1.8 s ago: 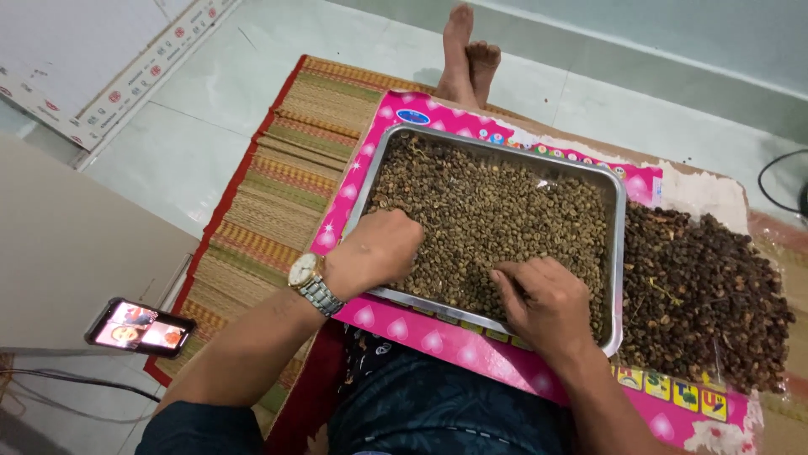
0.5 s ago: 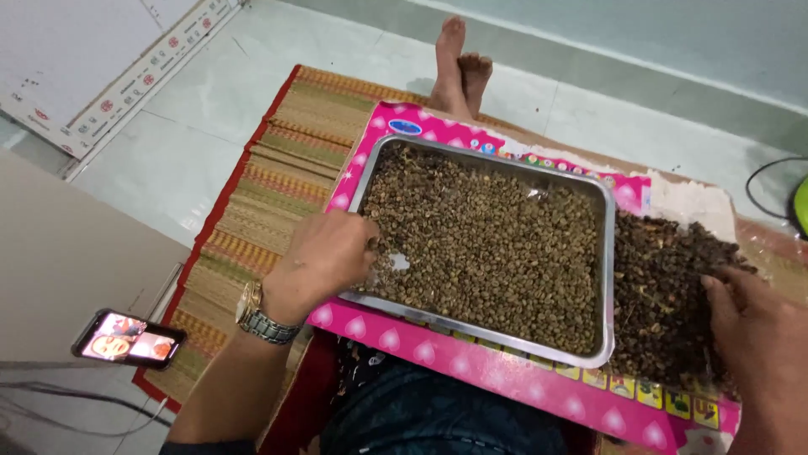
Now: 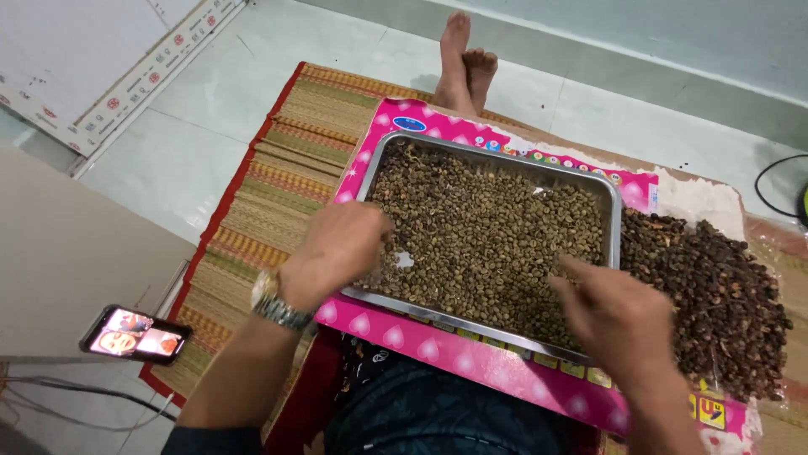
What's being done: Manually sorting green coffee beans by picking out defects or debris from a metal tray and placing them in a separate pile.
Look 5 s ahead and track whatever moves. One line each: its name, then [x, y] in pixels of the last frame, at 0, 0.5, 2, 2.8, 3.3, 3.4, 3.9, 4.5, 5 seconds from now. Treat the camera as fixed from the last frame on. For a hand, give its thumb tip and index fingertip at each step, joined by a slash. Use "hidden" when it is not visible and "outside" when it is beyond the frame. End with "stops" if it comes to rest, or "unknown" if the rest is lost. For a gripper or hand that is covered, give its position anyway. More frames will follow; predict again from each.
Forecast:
left hand: [377, 258]/[366, 260] [389, 250]/[389, 250] [390, 237]/[395, 239] [495, 257]/[503, 255] [421, 239]/[433, 231] [397, 245]/[401, 244] [390, 243]/[405, 247] [382, 228]/[377, 253] [403, 257]/[409, 245]
right hand: [563, 279]/[565, 259] [494, 273]/[494, 258] [737, 284]/[742, 272] [504, 260]/[488, 296] [629, 268]/[627, 269] [742, 281]/[736, 272] [699, 303]/[717, 286] [541, 291]/[540, 273] [481, 278]/[485, 273]

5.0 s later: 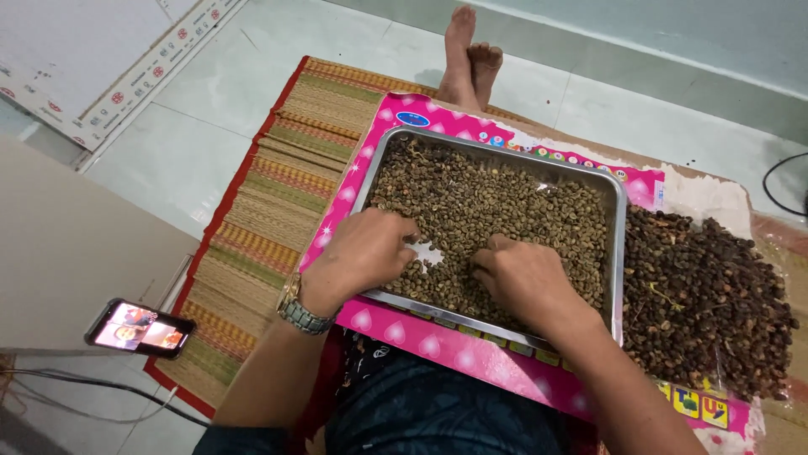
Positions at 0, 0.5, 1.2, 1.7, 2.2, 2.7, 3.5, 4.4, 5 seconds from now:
left hand: [403, 253]/[410, 242] [423, 264]/[429, 259] [498, 226]/[501, 231] [451, 258]/[460, 271] [447, 272]/[445, 267] [445, 234]/[443, 245] [387, 251]/[390, 251] [414, 246]/[412, 249] [477, 259]/[486, 260]
right hand: [481, 276]/[485, 271] [507, 247]/[503, 247] [547, 223]/[541, 245] [794, 228]/[760, 245] [700, 234]/[688, 227] [509, 270]/[506, 257] [487, 267]/[491, 268] [474, 281]/[470, 269] [492, 258]/[475, 287]

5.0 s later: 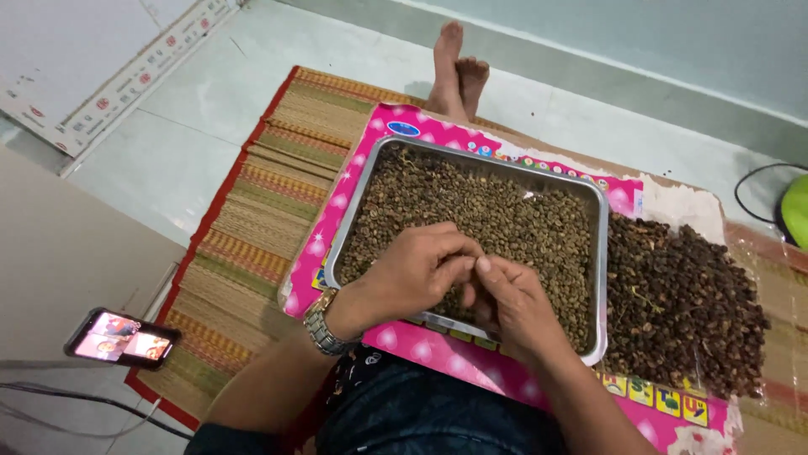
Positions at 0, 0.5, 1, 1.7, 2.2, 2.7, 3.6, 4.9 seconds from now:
left hand: [471, 260]/[480, 261] [324, 239]/[345, 243] [366, 257]/[359, 261] [351, 242]/[345, 244] [387, 232]/[393, 252] [429, 267]/[425, 272] [383, 256]/[388, 259] [452, 238]/[454, 244]

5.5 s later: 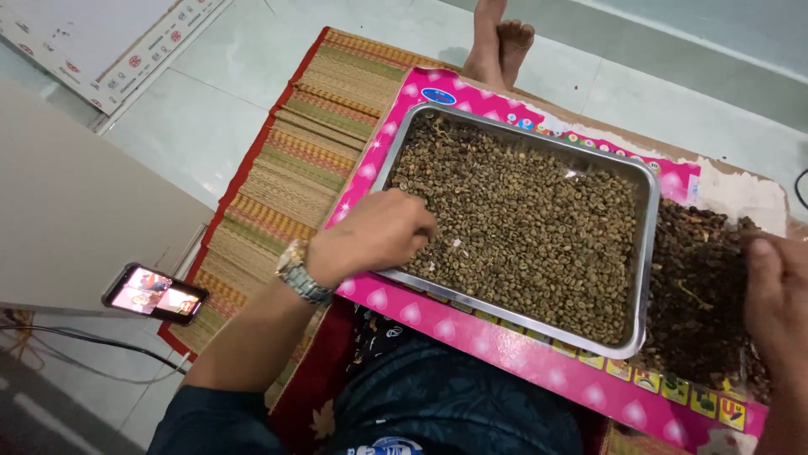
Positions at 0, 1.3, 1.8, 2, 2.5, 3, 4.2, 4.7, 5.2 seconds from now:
small bunch of dark defective coffee beans: hidden hidden hidden hidden [505, 219] [553, 229] hidden hidden hidden
left hand: [416, 233]/[423, 244] [421, 221]/[429, 222] [422, 234]/[428, 227] [423, 235]/[431, 230] [497, 219]/[509, 218] [445, 241]/[445, 246] [445, 240]/[450, 224] [437, 248]/[443, 240] [425, 249]/[432, 243]
right hand: [764, 245]/[751, 238] [518, 257]/[517, 247] [452, 237]/[458, 243] [466, 239]/[464, 239] [516, 209]/[509, 212] [578, 201]/[548, 204] outside/[788, 217] [524, 267]/[519, 260] [503, 268]/[510, 271]

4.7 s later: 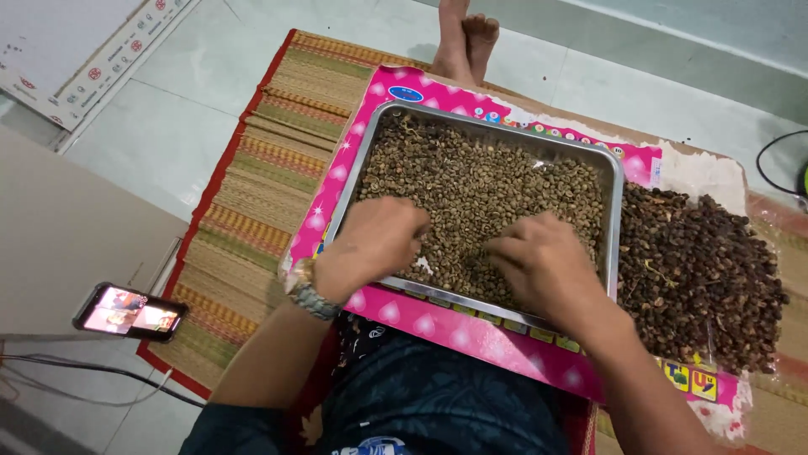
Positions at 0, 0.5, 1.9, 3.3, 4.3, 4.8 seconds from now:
small bunch of dark defective coffee beans: hidden hidden hidden [477, 238] [515, 235] [523, 231]
left hand: [410, 244]/[415, 235] [397, 245]/[403, 239] [463, 228]/[467, 222] [424, 224]/[426, 229] [411, 245]/[407, 250] [403, 231]/[405, 233]
right hand: [494, 257]/[489, 251] [476, 259]/[483, 262] [472, 199]/[452, 208] [492, 203]/[456, 218] [540, 199]/[496, 204] [553, 198]/[509, 200]

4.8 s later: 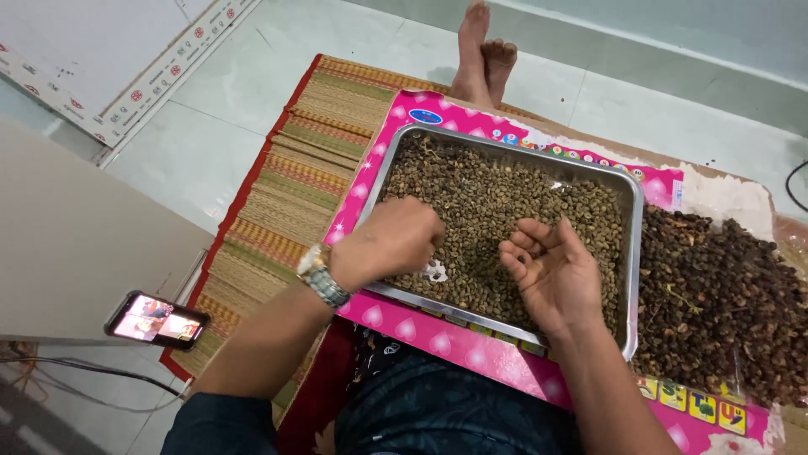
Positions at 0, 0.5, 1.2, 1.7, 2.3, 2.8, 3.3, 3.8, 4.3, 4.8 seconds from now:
left hand: [421, 250]/[422, 253] [425, 256]/[420, 256] [430, 240]/[431, 244] [423, 254]/[412, 255] [517, 250]/[519, 249] [361, 329]/[368, 317] [346, 335]/[352, 325] [348, 321]/[355, 312] [339, 319]/[351, 320] [251, 258]/[243, 252]
right hand: [571, 220]/[526, 222] [566, 221]/[520, 224] [565, 220]/[520, 226] [558, 226]/[511, 232] [555, 224]/[515, 232] outside/[784, 214] [752, 256]/[745, 212] [668, 271]/[648, 237] [662, 276]/[649, 237] [475, 267]/[465, 244]

